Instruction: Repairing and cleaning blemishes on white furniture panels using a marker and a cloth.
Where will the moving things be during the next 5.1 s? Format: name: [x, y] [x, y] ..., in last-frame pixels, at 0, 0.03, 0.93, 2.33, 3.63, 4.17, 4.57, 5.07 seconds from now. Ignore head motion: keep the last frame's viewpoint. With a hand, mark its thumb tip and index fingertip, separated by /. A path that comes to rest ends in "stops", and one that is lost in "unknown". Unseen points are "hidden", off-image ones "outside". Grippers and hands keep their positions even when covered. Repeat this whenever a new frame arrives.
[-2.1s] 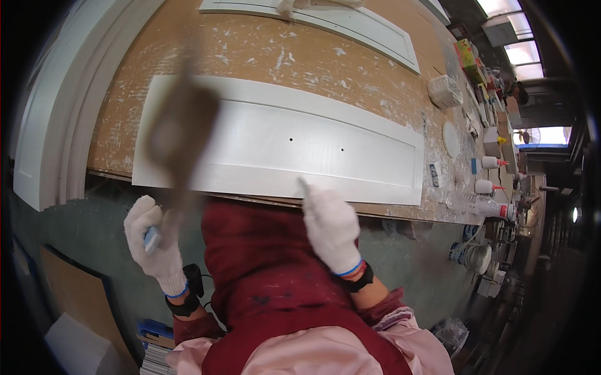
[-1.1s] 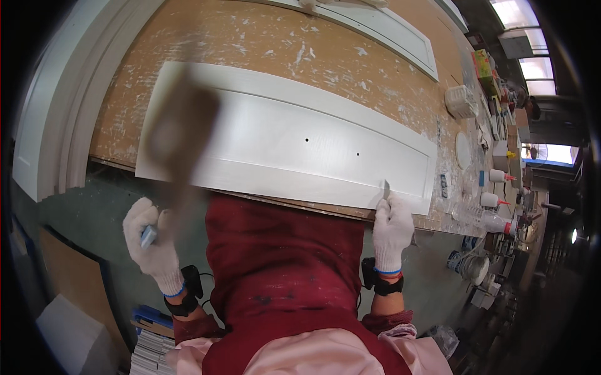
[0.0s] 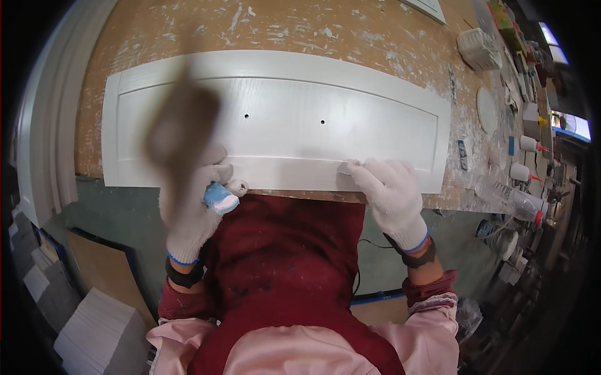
small metal scraper blade: [346, 167] [345, 168] [344, 181] [365, 173] [351, 176] [359, 174] [364, 172] [371, 170]
blue-wrapped white repair marker: [221, 199] [220, 200] [227, 199] [235, 201] [237, 199] [240, 200] [236, 202] [170, 216]
left hand: [232, 184]/[219, 176] [232, 185]/[219, 176] [240, 186]/[224, 176] [242, 189]/[220, 174] [242, 189]/[223, 174] [241, 189]/[222, 175] [242, 194]/[222, 177] [193, 193]/[168, 186]
right hand: [364, 188]/[351, 170] [362, 188]/[348, 169] [359, 198]/[343, 179] [373, 187]/[364, 172] [365, 186]/[350, 172] [354, 190]/[341, 173] [338, 203]/[329, 192] [376, 184]/[369, 170]

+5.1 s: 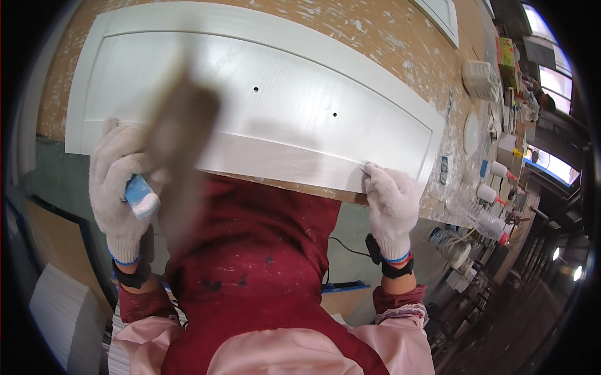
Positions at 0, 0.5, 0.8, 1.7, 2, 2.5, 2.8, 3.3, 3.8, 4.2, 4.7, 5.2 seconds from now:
small metal scraper blade: [365, 171] [351, 173] [359, 182] hidden hidden hidden hidden [178, 132] [137, 146] [131, 112] [139, 94] [118, 133]
blue-wrapped white repair marker: [141, 196] [139, 191] [124, 200] [108, 203] [108, 207] [100, 180] [100, 181] [108, 165] [105, 171] [108, 166] [119, 155] [118, 158]
white furniture panel with two holes: [280, 98] [280, 98] [280, 98] [234, 100] [232, 101] [169, 111] [124, 131] [125, 124] [102, 138] [95, 130] [104, 125] [98, 138]
left hand: [170, 170]/[142, 158] [164, 162]/[139, 154] [149, 169]/[127, 161] [120, 184]/[96, 188] [124, 183]/[96, 187] [115, 159]/[88, 160] [116, 162]/[87, 159] [121, 142]/[90, 140] [119, 153]/[91, 148] [116, 146]/[93, 145] [129, 143]/[99, 137] [126, 143]/[98, 140]
right hand: [367, 185]/[365, 170] [354, 185]/[350, 172] [366, 195]/[363, 183] [208, 162]/[185, 151] [219, 163]/[188, 149] [200, 176]/[166, 163] [215, 187]/[176, 169] [200, 149]/[169, 127] [157, 151]/[124, 141] [145, 130]/[124, 114] [154, 119]/[133, 95] [136, 142]/[109, 130]

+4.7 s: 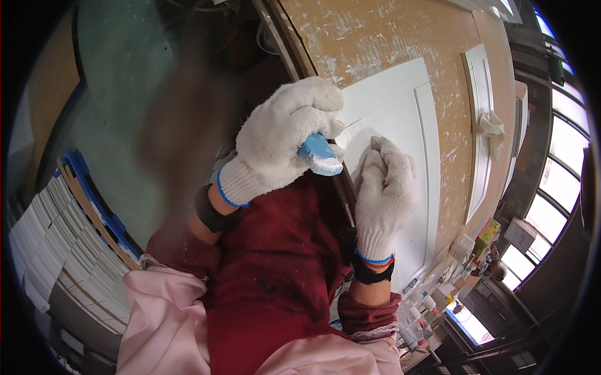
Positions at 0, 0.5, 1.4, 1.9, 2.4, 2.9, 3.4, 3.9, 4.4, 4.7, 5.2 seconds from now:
small metal scraper blade: [375, 143] [340, 143] [322, 139] [341, 106] [362, 84] [379, 67] [416, 171] [425, 229] [408, 89] [403, 96] [414, 94]
blue-wrapped white repair marker: [321, 155] [313, 152] [299, 149] [307, 159] [306, 181] [350, 212] [331, 209] [356, 246] [358, 258] [364, 261] [366, 263]
white furniture panel with two holes: [420, 198] [408, 194] [409, 201] [388, 205] stops
left hand: [331, 155]/[331, 127] [321, 146]/[323, 123] [313, 139]/[306, 127] [325, 155]/[317, 145] [319, 175]/[313, 162] [343, 200]/[352, 195] [329, 196]/[340, 192] [355, 235]/[367, 231] [359, 235]/[364, 231] [361, 237]/[366, 232] [363, 237]/[370, 232]
right hand: [362, 165]/[373, 139] [343, 166]/[344, 137] [335, 163]/[330, 134] [344, 124]/[343, 102] [329, 143]/[328, 135] [377, 79]/[375, 67] [464, 161]/[462, 157] [422, 233]/[422, 228] [409, 104]/[407, 103] [409, 112]/[405, 106] [413, 109]/[410, 100]

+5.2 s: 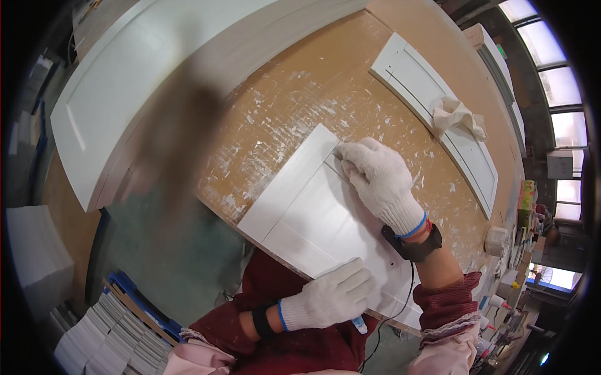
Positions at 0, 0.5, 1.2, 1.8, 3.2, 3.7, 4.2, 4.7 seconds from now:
small metal scraper blade: [337, 156] [322, 165] [339, 191] hidden [451, 276] [463, 245] [469, 235] [469, 235]
blue-wrapped white repair marker: [359, 323] [355, 324] [356, 325] [356, 331] [328, 310] [333, 310] [364, 324] [420, 321]
left hand: [350, 301]/[355, 296] [347, 303]/[350, 297] [348, 304]/[354, 295] [353, 309]/[353, 305] [337, 296]/[337, 293] [345, 299]/[344, 294] [366, 332]/[365, 315] [375, 314]/[400, 287]
right hand: [343, 172]/[337, 163] [345, 177]/[328, 166] [351, 207]/[347, 204] [411, 246]/[413, 234] [447, 278]/[448, 281] [462, 249]/[465, 242] [368, 344]/[388, 302] [411, 326]/[413, 305]

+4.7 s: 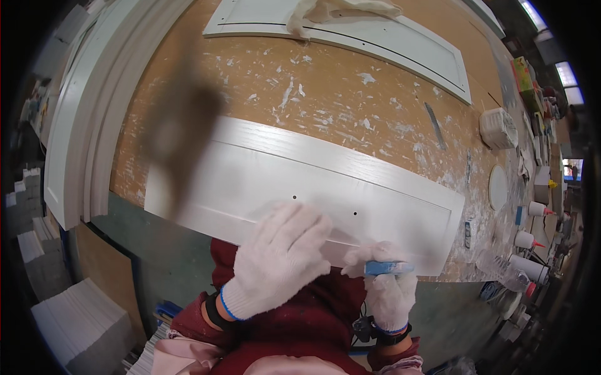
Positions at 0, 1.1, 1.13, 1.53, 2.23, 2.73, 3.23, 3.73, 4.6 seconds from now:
small metal scraper blade: [435, 126] [435, 126] [435, 126] [434, 112] [359, 194] [357, 195] [346, 238] [277, 209] [258, 170]
blue-wrapped white repair marker: [387, 268] [340, 270] [338, 270] [309, 258] [291, 249] [297, 249] [305, 245] [300, 271] [301, 278]
left hand: [321, 266]/[328, 225] [335, 290]/[344, 255] [334, 290]/[342, 256] [303, 256]/[309, 231] [282, 245]/[280, 224] [280, 244]/[286, 221] [292, 245]/[292, 222] [288, 261]/[292, 242] [288, 264]/[296, 250]
right hand: [373, 278]/[369, 246] [351, 277]/[356, 228] [366, 274]/[365, 225] [430, 121]/[440, 121] [377, 209]/[373, 197] [367, 215]/[360, 203] [366, 234]/[356, 225] [300, 211]/[284, 199] [267, 182]/[259, 175]

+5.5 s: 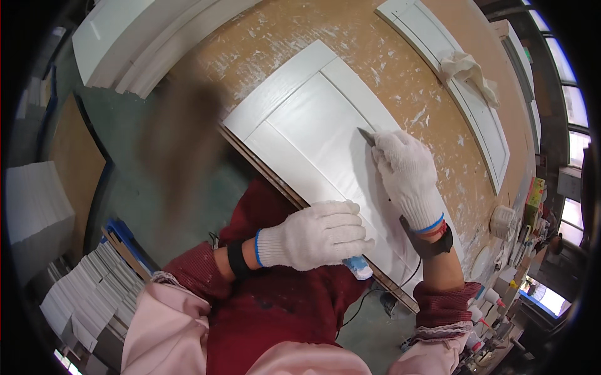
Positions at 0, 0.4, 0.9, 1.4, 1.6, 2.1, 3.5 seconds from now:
small metal scraper blade: [366, 137] [448, 134] stops
blue-wrapped white repair marker: [357, 266] [358, 251] [327, 255] [387, 312] [412, 316] [424, 299] [425, 309]
left hand: [345, 255]/[367, 242] [342, 274]/[359, 239] [329, 267]/[337, 209] [356, 282]/[393, 268] [362, 273]/[397, 262] [369, 277]/[403, 265] [368, 279]/[402, 266]
right hand: [378, 152]/[377, 145] [444, 162]/[461, 136] [334, 272]/[327, 247] [381, 316]/[398, 303] [405, 314]/[422, 306] [420, 296]/[435, 290] [423, 307]/[433, 300]

